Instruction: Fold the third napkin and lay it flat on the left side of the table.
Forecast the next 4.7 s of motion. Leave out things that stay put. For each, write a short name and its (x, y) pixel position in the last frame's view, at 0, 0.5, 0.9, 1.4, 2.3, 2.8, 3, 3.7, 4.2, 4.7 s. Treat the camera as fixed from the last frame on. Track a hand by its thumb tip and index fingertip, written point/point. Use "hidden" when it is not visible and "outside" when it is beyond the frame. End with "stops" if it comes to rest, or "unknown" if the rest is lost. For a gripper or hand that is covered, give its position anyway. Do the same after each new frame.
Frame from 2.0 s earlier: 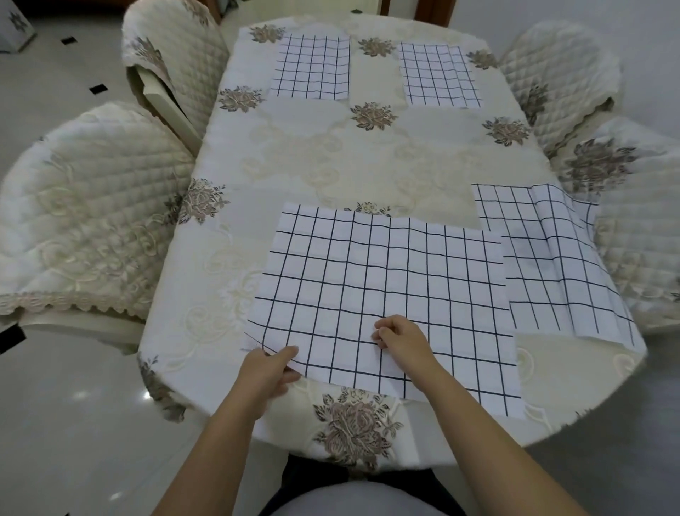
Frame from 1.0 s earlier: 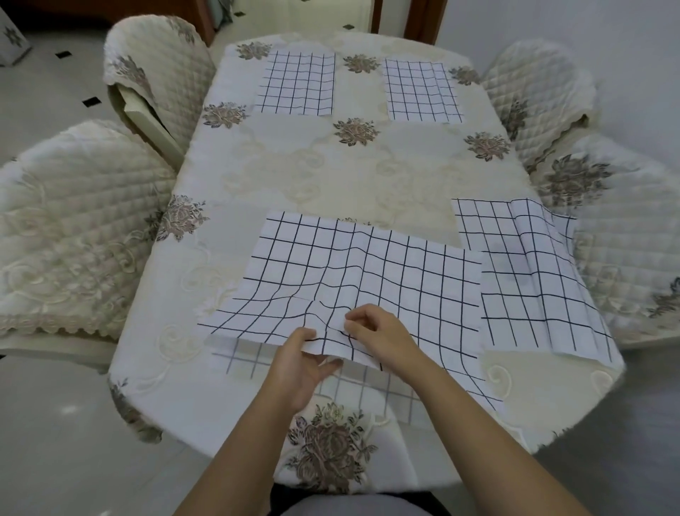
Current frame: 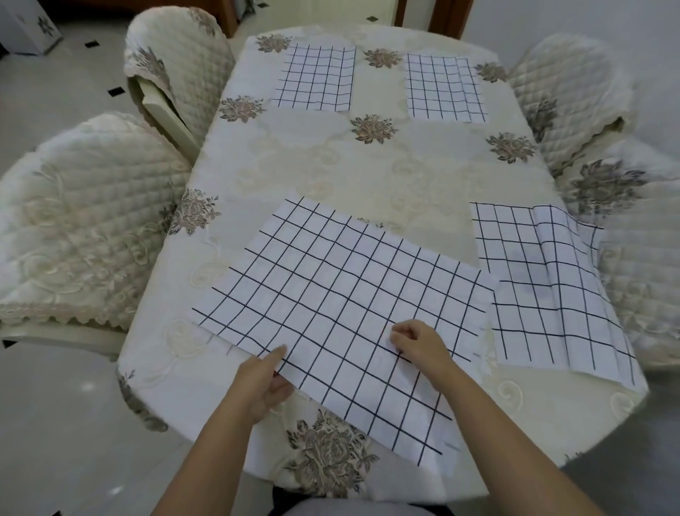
white napkin with bold black grid: (348, 312) (358, 271) (356, 255) (357, 283) (351, 299) (345, 304) (337, 303) (292, 340) (289, 334) (295, 327)
white napkin with faint blue-grey grid: (275, 369) (347, 379) stops
left hand: (286, 349)/(282, 359) (337, 307)/(351, 315) (332, 300)/(341, 298) (318, 311)/(327, 315) (315, 325)/(310, 334) (291, 333)/(316, 331) (289, 338)/(313, 336) (208, 367)/(199, 381) (192, 381)/(181, 369) (168, 317)/(159, 308)
right hand: (390, 331)/(388, 329) (334, 327)/(342, 298) (377, 289)/(356, 281) (324, 336)/(328, 321) (318, 355)/(315, 339) (322, 344)/(320, 334) (326, 334)/(324, 327) (339, 281)/(343, 266) (340, 259)/(348, 242) (367, 218)/(365, 211)

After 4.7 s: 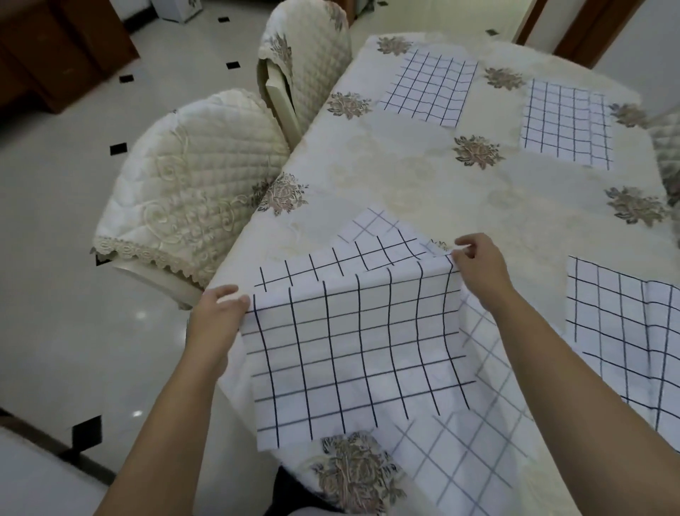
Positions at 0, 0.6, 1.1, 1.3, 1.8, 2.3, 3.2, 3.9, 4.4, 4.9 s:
white napkin with bold black grid: (356, 335) (389, 204) (373, 295) (366, 330) (370, 338) (375, 341) (380, 343) stops
left hand: (246, 290)/(241, 280) (248, 148)/(261, 130) (264, 346)/(276, 340) (262, 363)/(264, 353) (276, 364)/(269, 361) (277, 362)/(267, 356) (282, 363)/(269, 355) (337, 410)/(342, 375) (351, 409)/(348, 411) (347, 407)/(339, 414)
right hand: (456, 246)/(455, 238) (553, 151)/(547, 133) (491, 322)/(483, 313) (479, 357)/(473, 349) (475, 366)/(479, 381) (478, 377)/(484, 389) (486, 379)/(489, 386) stops

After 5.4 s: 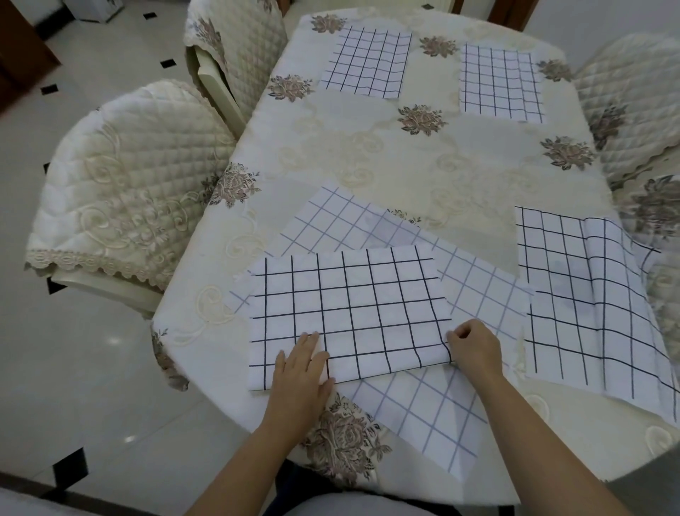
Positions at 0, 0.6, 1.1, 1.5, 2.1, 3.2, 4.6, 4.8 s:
left hand: (324, 400)/(321, 372) (331, 373)/(324, 335) (330, 374)/(314, 335) (321, 370)/(305, 337) (291, 388)/(268, 368) (248, 390)/(261, 362) (322, 371)/(314, 342) (310, 370)/(295, 350)
right hand: (452, 332)/(454, 338) (446, 332)/(460, 323) (322, 380)/(320, 348) (359, 360)/(358, 337) (431, 343)/(441, 319) (451, 328)/(442, 308) (404, 343)/(406, 311) (430, 336)/(431, 309)

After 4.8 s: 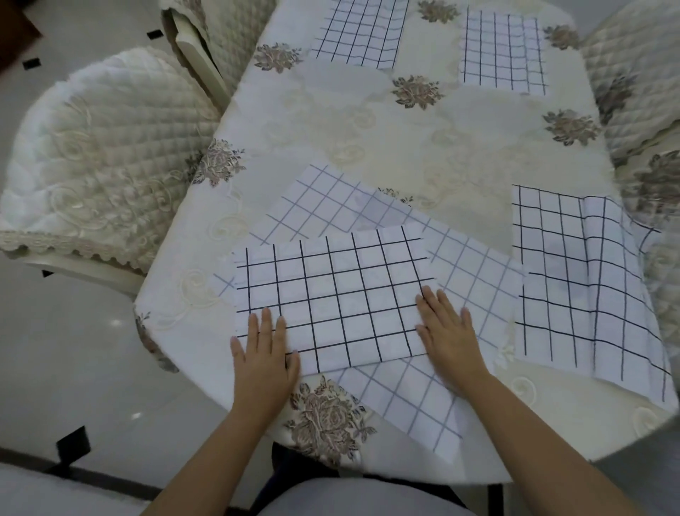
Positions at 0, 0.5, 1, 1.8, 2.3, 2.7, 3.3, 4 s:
white napkin with bold black grid: (331, 299) (336, 299) (328, 289) (322, 222) (286, 241) (253, 244) (253, 196) (292, 229)
left hand: (295, 354)/(281, 333) (338, 388)/(343, 364) (329, 326)/(330, 344) (273, 209)/(283, 212) (238, 237)/(236, 238) (228, 187)/(248, 193) (176, 150)/(188, 96) (219, 239)/(218, 262)
right hand: (418, 319)/(420, 292) (379, 359)/(365, 322) (395, 338)/(388, 323) (306, 240)/(315, 199) (321, 257)/(334, 236) (265, 202)/(253, 160) (258, 143)/(249, 141) (356, 232)/(352, 228)

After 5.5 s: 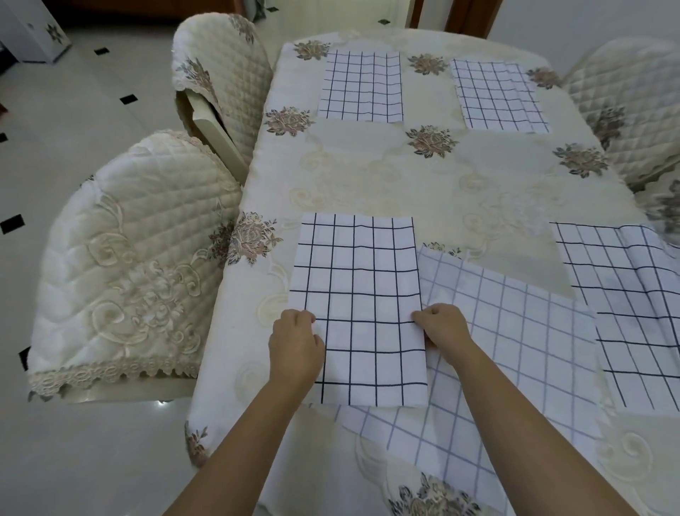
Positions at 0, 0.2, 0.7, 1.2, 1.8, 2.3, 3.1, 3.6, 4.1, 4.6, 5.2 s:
white napkin with bold black grid: (356, 301) (355, 300) (355, 305) (355, 305) (355, 305) (355, 305) (355, 305) (402, 325) (399, 324) (399, 324) (387, 314)
white napkin with faint blue-grey grid: (446, 367) (446, 367) (446, 367) (446, 367) (446, 367) (445, 354) (452, 350) (497, 350) stops
left hand: (311, 330)/(310, 311) (348, 339)/(344, 315) (374, 357)/(367, 331) (474, 401)/(475, 368) (500, 404)/(495, 386) (494, 396)/(494, 381) (505, 385)/(496, 374) (515, 389)/(504, 365) (458, 393)/(462, 349) (487, 411)/(488, 357) (360, 374)/(352, 349)
right hand: (414, 315)/(425, 323) (416, 313)/(424, 326) (434, 338)/(439, 348) (559, 385)/(566, 385) (575, 394)/(596, 401) (580, 391)/(595, 396) (570, 387)/(566, 384) (673, 370)/(667, 371) (676, 367)/(672, 371) (492, 341)/(496, 347) (446, 353)/(436, 352)

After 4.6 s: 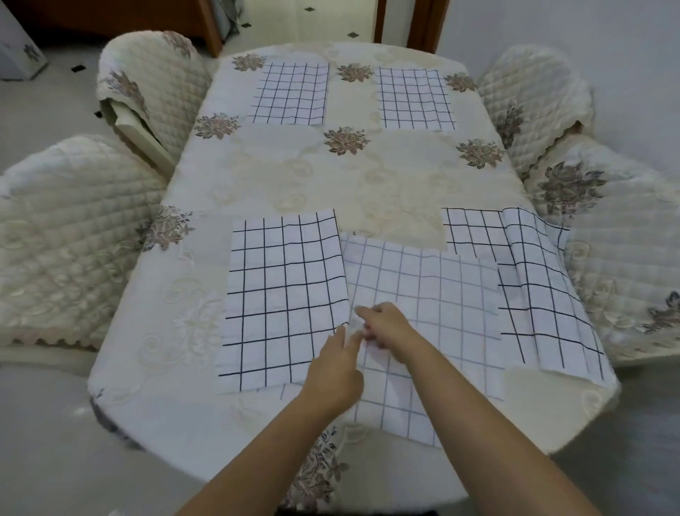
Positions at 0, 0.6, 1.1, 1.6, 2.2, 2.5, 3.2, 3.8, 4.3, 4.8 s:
white napkin with bold black grid: (285, 298) (276, 287) (240, 270) (217, 239) (235, 284) (235, 286) (239, 286) (240, 286) (230, 285) (228, 284)
left hand: (348, 365)/(356, 321) (242, 338)/(242, 319) (202, 298)/(206, 306) (177, 262)/(181, 251) (178, 305)/(179, 288) (178, 297)/(177, 300) (165, 311)/(160, 326) (158, 329)/(161, 326) (156, 333)/(155, 333) (160, 321)/(151, 335)
right hand: (356, 306)/(367, 312) (322, 319)/(315, 319) (253, 242)/(242, 240) (233, 190)/(232, 189) (284, 316)/(282, 319) (278, 313)/(286, 320) (247, 319)/(264, 291) (187, 366)/(179, 348) (191, 366)/(187, 336) (179, 364)/(181, 334)

